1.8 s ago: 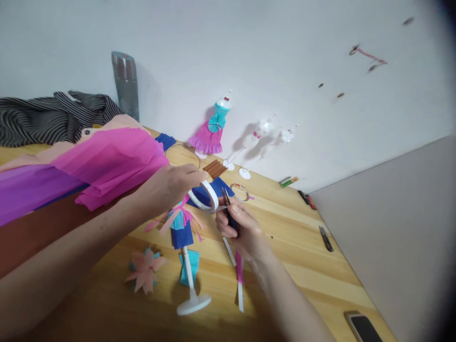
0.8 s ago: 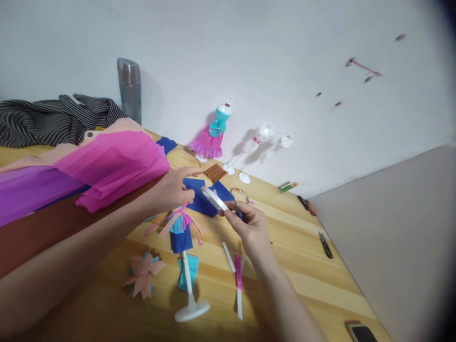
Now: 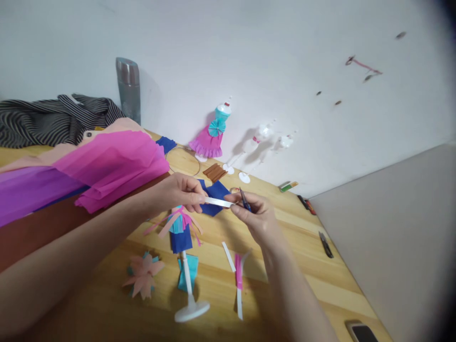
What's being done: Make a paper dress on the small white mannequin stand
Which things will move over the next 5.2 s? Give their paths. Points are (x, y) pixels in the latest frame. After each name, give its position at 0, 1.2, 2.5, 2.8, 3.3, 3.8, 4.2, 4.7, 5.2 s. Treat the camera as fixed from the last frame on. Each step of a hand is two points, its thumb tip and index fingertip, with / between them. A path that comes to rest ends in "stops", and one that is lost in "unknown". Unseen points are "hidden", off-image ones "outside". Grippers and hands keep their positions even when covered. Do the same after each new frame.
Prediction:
white tape roll: (217, 201) (219, 180) (216, 174) (223, 183) (222, 198) (220, 231) (236, 227) (231, 230) (218, 226)
blue thread snips: (245, 201) (224, 214) (217, 259) (213, 286) stops
short white strip: (229, 256) (229, 256) hidden (228, 257) (245, 271) (245, 271) (245, 271) (245, 271) hidden
left hand: (207, 200)/(202, 206) (212, 190)/(208, 200) (207, 182)/(208, 186) (213, 190)/(208, 199) (214, 203)/(209, 212) (209, 214)/(204, 220) (207, 199)/(202, 204) (210, 207)/(205, 213) (203, 202)/(202, 208)
right hand: (233, 205)/(227, 200) (224, 198)/(210, 211) (220, 264)/(211, 242) (231, 257)/(217, 262) (261, 254)/(251, 254) (237, 238)/(228, 243) (241, 238)/(235, 237) (233, 229)/(228, 228) (208, 200)/(208, 207)

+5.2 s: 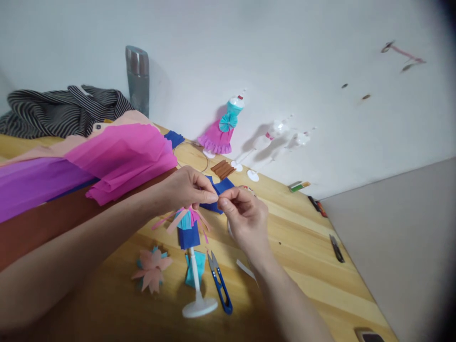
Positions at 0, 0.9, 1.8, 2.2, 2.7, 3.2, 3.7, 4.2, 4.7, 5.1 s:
left hand: (214, 200)/(213, 206) (178, 197)/(167, 201) (185, 206)/(175, 208) (186, 207)/(176, 208) (186, 206)/(176, 208) (187, 207)/(176, 208) (186, 206)/(176, 207) (185, 206)/(175, 209) (185, 205)/(174, 209) (182, 198)/(172, 201)
right hand: (220, 197)/(220, 205) (194, 202)/(198, 211) (195, 204)/(194, 211) (194, 206)/(192, 212) (201, 205)/(193, 208) (201, 206)/(191, 210) (199, 209)/(188, 212) (192, 213)/(186, 215) (196, 211)/(186, 212) (194, 211)/(186, 211)

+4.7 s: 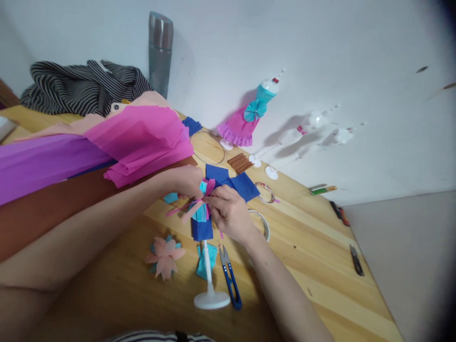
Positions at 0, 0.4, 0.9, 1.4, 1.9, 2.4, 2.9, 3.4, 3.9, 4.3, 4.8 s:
peach and turquoise paper flower: (165, 256) (165, 256) (165, 256) (164, 257) (210, 219) (213, 198) (206, 198) (223, 192) (204, 198) (204, 200) (205, 217)
right hand: (211, 203)/(200, 202) (209, 202)/(200, 201) (209, 209)/(201, 205) (174, 255)/(171, 242) (213, 214)/(213, 219) (220, 193)/(224, 199) (208, 197)/(213, 201) (222, 195)/(222, 198) (206, 195)/(213, 201) (204, 199)/(213, 202) (223, 220)/(215, 227)

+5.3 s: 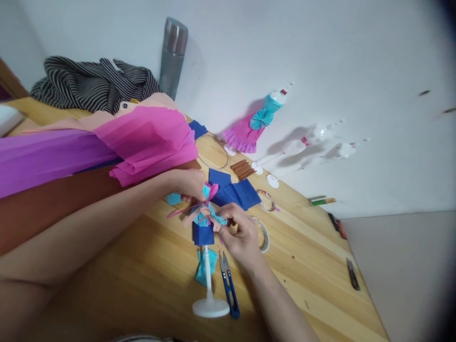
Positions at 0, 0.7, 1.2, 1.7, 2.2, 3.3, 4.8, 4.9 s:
peach and turquoise paper flower: (210, 217) (206, 203) stops
right hand: (219, 222)/(217, 225) (205, 203)/(212, 208) (205, 204)/(213, 207) (204, 202)/(213, 206) (205, 204)/(213, 205) (208, 202)/(215, 208) (214, 208)/(209, 211) (214, 208)/(211, 211)

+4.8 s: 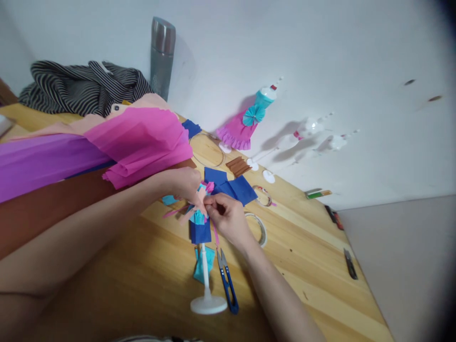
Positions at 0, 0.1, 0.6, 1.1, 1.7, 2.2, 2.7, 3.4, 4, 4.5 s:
white tape roll: (254, 230) (254, 230) (254, 230) (254, 230) (254, 230) (254, 230) (254, 230) (254, 230) (252, 229) (250, 216)
left hand: (200, 205)/(188, 198) (198, 203)/(186, 198) (197, 202)/(187, 199) (206, 168)/(192, 177) (218, 167)/(208, 180) (218, 182)/(204, 188) unknown
right hand: (209, 206)/(204, 209) (210, 206)/(206, 209) (210, 207)/(202, 208) (261, 193)/(255, 189) (259, 193)/(260, 192) (265, 195)/(263, 198) (256, 197)/(258, 183) (269, 214)/(271, 190) (253, 241)/(251, 246) (260, 232)/(257, 236)

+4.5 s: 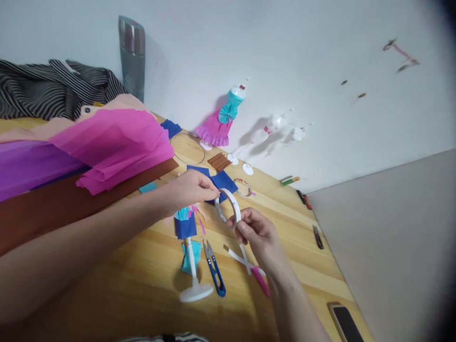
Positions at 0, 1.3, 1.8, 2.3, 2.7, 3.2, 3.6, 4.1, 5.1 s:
white tape roll: (228, 206) (224, 189) (226, 189) (227, 190) (221, 196) stops
right hand: (237, 219)/(235, 223) (225, 207)/(223, 210) (223, 207)/(222, 210) (223, 207)/(220, 211) (229, 208)/(224, 209) (231, 205)/(226, 209) (230, 206)/(224, 208) (232, 203)/(224, 203) (237, 205)/(226, 200)

